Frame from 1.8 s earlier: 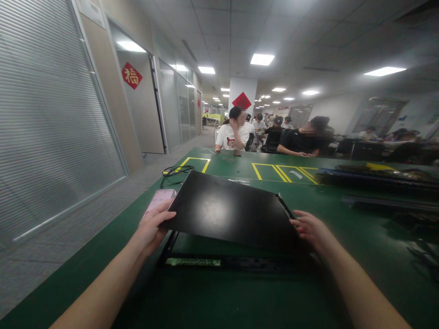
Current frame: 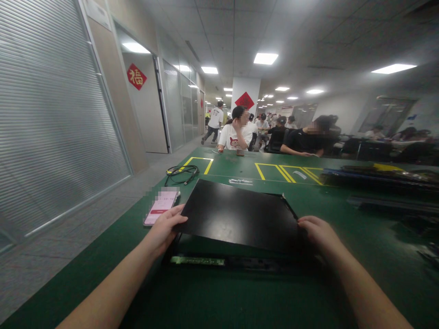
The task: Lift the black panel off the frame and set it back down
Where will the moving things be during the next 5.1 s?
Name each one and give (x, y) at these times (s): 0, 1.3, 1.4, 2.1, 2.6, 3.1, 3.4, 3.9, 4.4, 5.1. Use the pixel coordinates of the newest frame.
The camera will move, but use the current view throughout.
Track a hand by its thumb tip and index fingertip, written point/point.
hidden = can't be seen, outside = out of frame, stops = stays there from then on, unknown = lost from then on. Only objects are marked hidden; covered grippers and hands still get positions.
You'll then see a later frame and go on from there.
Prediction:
left hand: (190, 220)/(193, 205) (192, 222)/(195, 208) (191, 222)/(195, 208) (192, 219)/(189, 210) (191, 227)/(190, 221) (187, 228)/(190, 221) (187, 227)/(190, 221) (191, 246)/(196, 225) (185, 256)/(198, 234) (186, 252)/(198, 242)

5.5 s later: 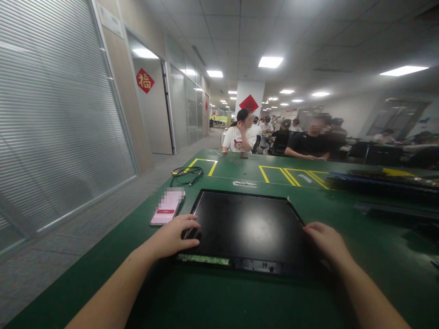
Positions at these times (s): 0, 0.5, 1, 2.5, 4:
left hand: (197, 243)/(200, 230) (186, 231)/(201, 222) (186, 227)/(193, 216) (193, 218)/(191, 205) (200, 220)/(198, 215)

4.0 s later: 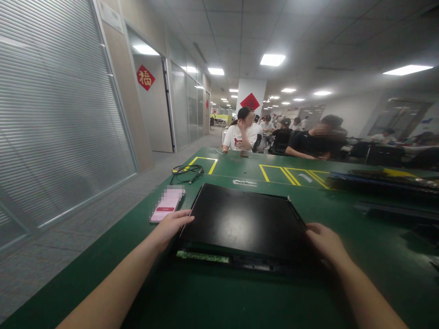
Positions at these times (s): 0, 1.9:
black flat panel: (245, 219) (257, 204)
left hand: (200, 219)/(197, 214) (190, 209)/(197, 194)
right hand: (308, 231)/(304, 228) (323, 219)/(321, 216)

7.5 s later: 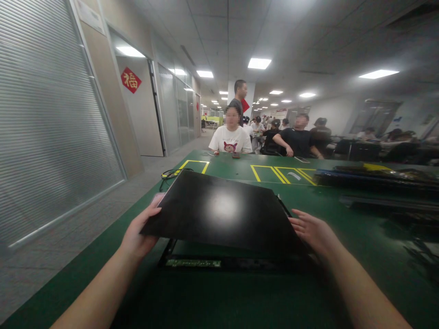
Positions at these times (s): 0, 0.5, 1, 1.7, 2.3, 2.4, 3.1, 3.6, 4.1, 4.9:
black flat panel: (225, 209) (226, 211) (231, 214) (231, 215) (234, 215) stops
left hand: (166, 207)/(173, 194) (172, 209)/(177, 195) (178, 213)/(180, 201) (180, 216)/(182, 203) (182, 219)/(182, 205) (182, 218)/(183, 206) (184, 219)/(185, 205) (185, 219)/(186, 205) stops
right hand: (296, 218)/(291, 211) (297, 219)/(294, 213) (297, 217)/(296, 214) (299, 217)/(299, 215) (301, 217)/(300, 216) (301, 217)/(300, 216) (301, 217)/(299, 218) (301, 218)/(300, 217) (297, 219)/(297, 221) (297, 225)/(294, 227)

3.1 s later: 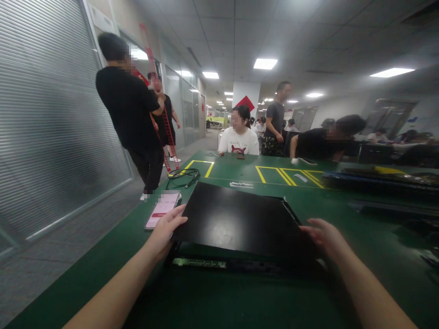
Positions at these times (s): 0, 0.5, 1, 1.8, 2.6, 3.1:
right hand: (308, 221)/(306, 222) (308, 221)/(307, 221) (304, 223)/(304, 224) (304, 228)/(301, 231) (303, 229)/(300, 232) (302, 228)/(301, 227)

